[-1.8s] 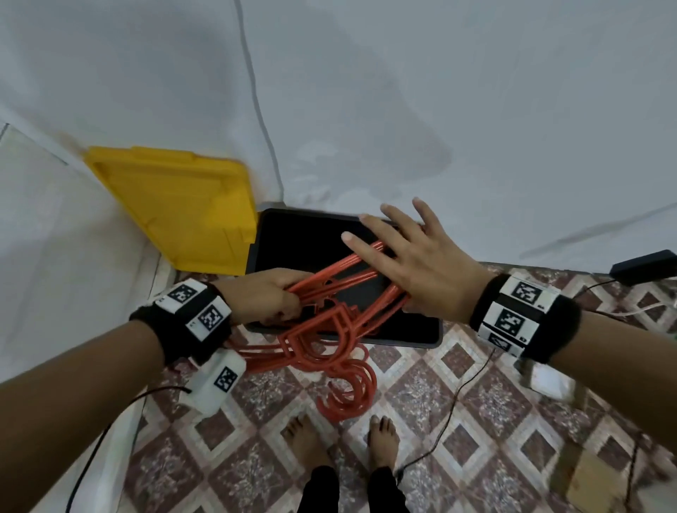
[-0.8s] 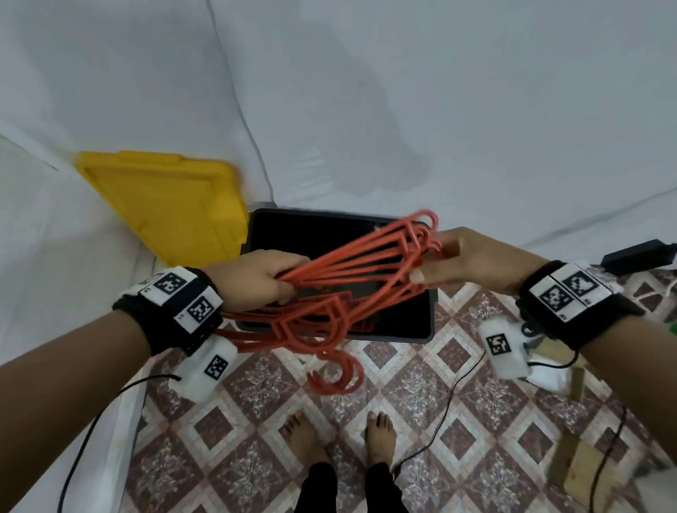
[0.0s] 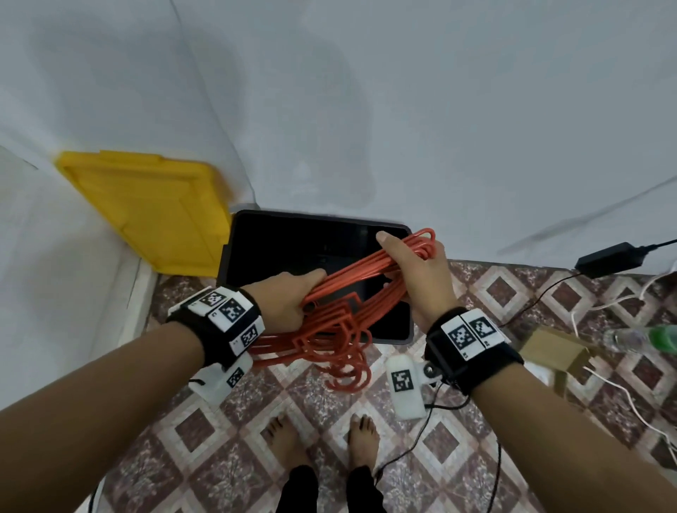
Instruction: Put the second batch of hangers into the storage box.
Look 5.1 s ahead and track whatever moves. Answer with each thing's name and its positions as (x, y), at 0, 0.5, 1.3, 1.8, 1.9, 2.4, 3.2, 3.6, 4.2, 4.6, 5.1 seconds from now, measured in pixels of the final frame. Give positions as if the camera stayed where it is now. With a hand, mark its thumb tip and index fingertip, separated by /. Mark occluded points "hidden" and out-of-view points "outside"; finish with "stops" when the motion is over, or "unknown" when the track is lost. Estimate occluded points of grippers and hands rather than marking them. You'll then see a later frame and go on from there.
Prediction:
bunch of orange plastic hangers: (338, 312) (363, 302) (317, 295) (293, 302) (297, 303) (309, 305) (299, 294) (301, 293) (307, 259) (316, 262) (324, 267)
left hand: (304, 312)/(324, 296) (280, 297)/(269, 296) (225, 242)/(220, 246) (198, 246)/(198, 255) (203, 247)/(205, 255) (227, 245)/(226, 245) (206, 218)/(218, 221) (211, 221)/(233, 240) (231, 267)/(253, 205) (247, 260)/(260, 241) (276, 267)/(278, 249)
right hand: (379, 232)/(399, 245) (437, 237)/(441, 247) (415, 243)/(408, 256) (389, 338)/(404, 237) (385, 354)/(377, 240) (371, 333)/(369, 270) (352, 323)/(341, 257) (347, 324)/(339, 251) (371, 278)/(337, 216) (365, 271)/(333, 223) (365, 273)/(340, 238)

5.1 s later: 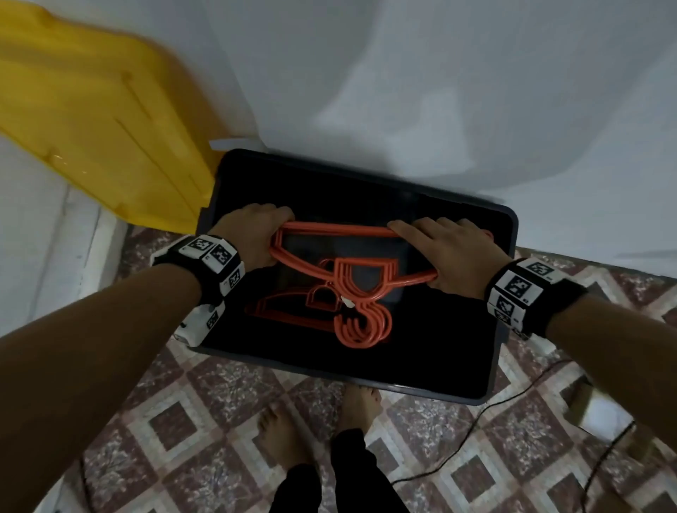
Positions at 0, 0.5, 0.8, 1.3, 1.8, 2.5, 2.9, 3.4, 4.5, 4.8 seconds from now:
bunch of orange plastic hangers: (365, 269) (359, 253) (362, 255) (371, 257) (375, 248) stops
left hand: (285, 259)/(291, 226) (298, 242)/(298, 221) (304, 237)/(307, 217) (309, 241)/(307, 215) (313, 242)/(315, 246) (316, 215)/(308, 217) (316, 219)/(315, 224) (317, 220)/(312, 213) (320, 241)/(332, 213) (328, 239)/(337, 217)
right hand: (432, 286)/(400, 220) (410, 269)/(387, 219) (408, 274)/(392, 227) (420, 268)/(404, 228) (426, 265)/(410, 226) (412, 259)/(404, 230) (408, 271)/(429, 235) (417, 257)/(411, 252) (411, 268)/(409, 231) (411, 265)/(412, 234)

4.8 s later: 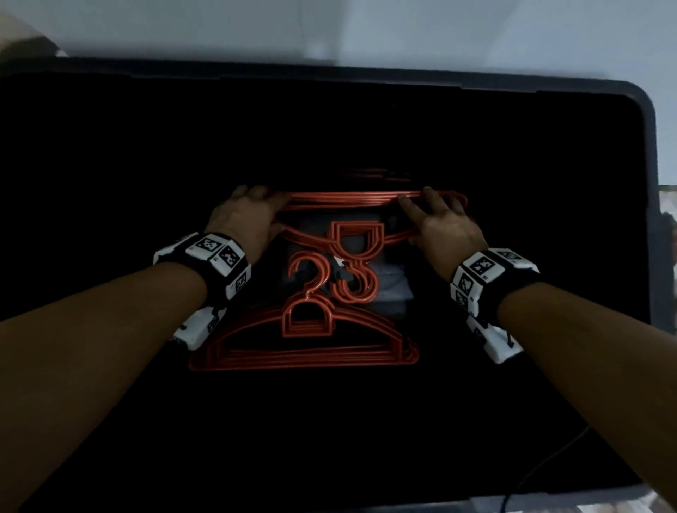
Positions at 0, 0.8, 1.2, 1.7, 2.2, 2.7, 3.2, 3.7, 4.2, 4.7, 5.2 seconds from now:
bunch of orange plastic hangers: (355, 231) (356, 230) (357, 230) (359, 230) (357, 231) (356, 231) (357, 231) (358, 227) (344, 241) stops
left hand: (279, 226)/(286, 189) (267, 228)/(252, 183) (267, 222)/(254, 185) (268, 238)/(258, 190) (279, 233)/(260, 193) (254, 221)/(255, 208) (250, 218)/(234, 198) (249, 216)/(254, 201) (245, 238)/(245, 225) (111, 301)/(139, 263) unknown
right hand: (414, 240)/(406, 193) (383, 293)/(339, 266) (381, 286)/(342, 271) (393, 287)/(366, 250) (424, 274)/(408, 222) (437, 231)/(442, 227) (434, 238)/(447, 223) (427, 238)/(427, 244) (415, 267)/(410, 266) (477, 288)/(463, 266) unknown

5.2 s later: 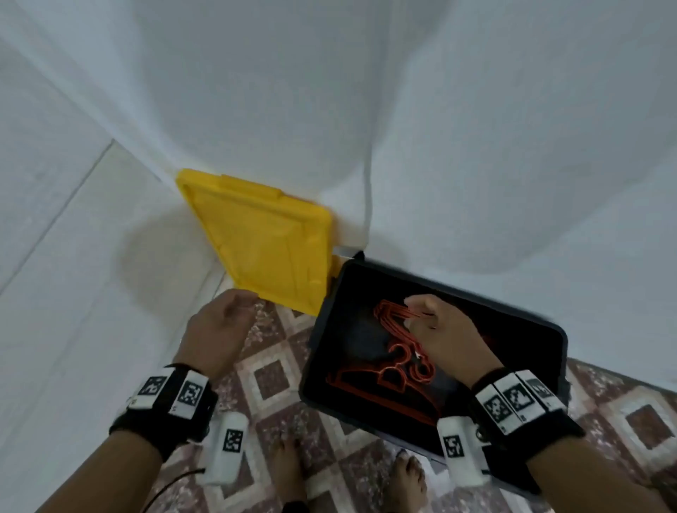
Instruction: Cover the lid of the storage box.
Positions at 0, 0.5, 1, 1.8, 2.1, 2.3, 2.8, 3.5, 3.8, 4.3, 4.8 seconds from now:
yellow plastic box lid: (267, 241) (266, 240) (254, 242) (415, 362) (405, 352) (408, 353) (423, 361) (409, 366) stops
left hand: (251, 308)/(261, 299) (131, 306)/(139, 299) (156, 322)/(147, 319) (295, 356)/(284, 330) (315, 336)/(302, 316) (321, 332)/(307, 313) (334, 334)/(324, 314) (323, 342)/(309, 341) (326, 347)/(312, 350) (325, 348)/(319, 350) (319, 359)/(307, 342)
right hand: (408, 320)/(403, 303) (290, 233)/(308, 206) (273, 276)/(290, 271) (581, 469)/(577, 488) (551, 462)/(558, 452) (552, 463)/(558, 452) (567, 446)/(561, 448) (563, 444)/(550, 440) (561, 441)/(547, 439) (556, 438)/(557, 433) (546, 446)/(569, 429)

